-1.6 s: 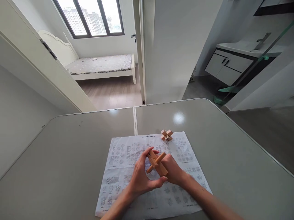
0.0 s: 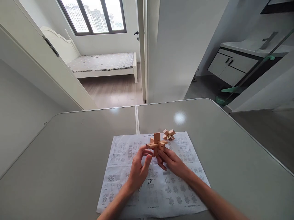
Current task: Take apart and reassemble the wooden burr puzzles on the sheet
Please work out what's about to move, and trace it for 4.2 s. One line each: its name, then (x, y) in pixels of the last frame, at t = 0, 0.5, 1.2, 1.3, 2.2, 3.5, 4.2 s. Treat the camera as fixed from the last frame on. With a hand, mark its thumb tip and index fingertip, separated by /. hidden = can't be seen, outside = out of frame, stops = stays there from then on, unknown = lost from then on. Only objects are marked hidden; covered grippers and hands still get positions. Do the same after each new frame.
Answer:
three-piece wooden cross puzzle: (157, 145) (153, 150) (153, 148) (152, 148) (153, 152) stops
left hand: (150, 155)/(151, 149) (146, 151)/(147, 151) (146, 153)/(146, 151) (144, 151)/(145, 150) (146, 148)/(148, 148) (160, 166)/(149, 142) (160, 166)/(151, 142)
right hand: (159, 150)/(159, 159) (155, 156)/(154, 163) (157, 152)/(155, 158) (159, 150)/(155, 154) (159, 147)/(158, 152) (161, 147)/(158, 151) (161, 149)/(160, 150)

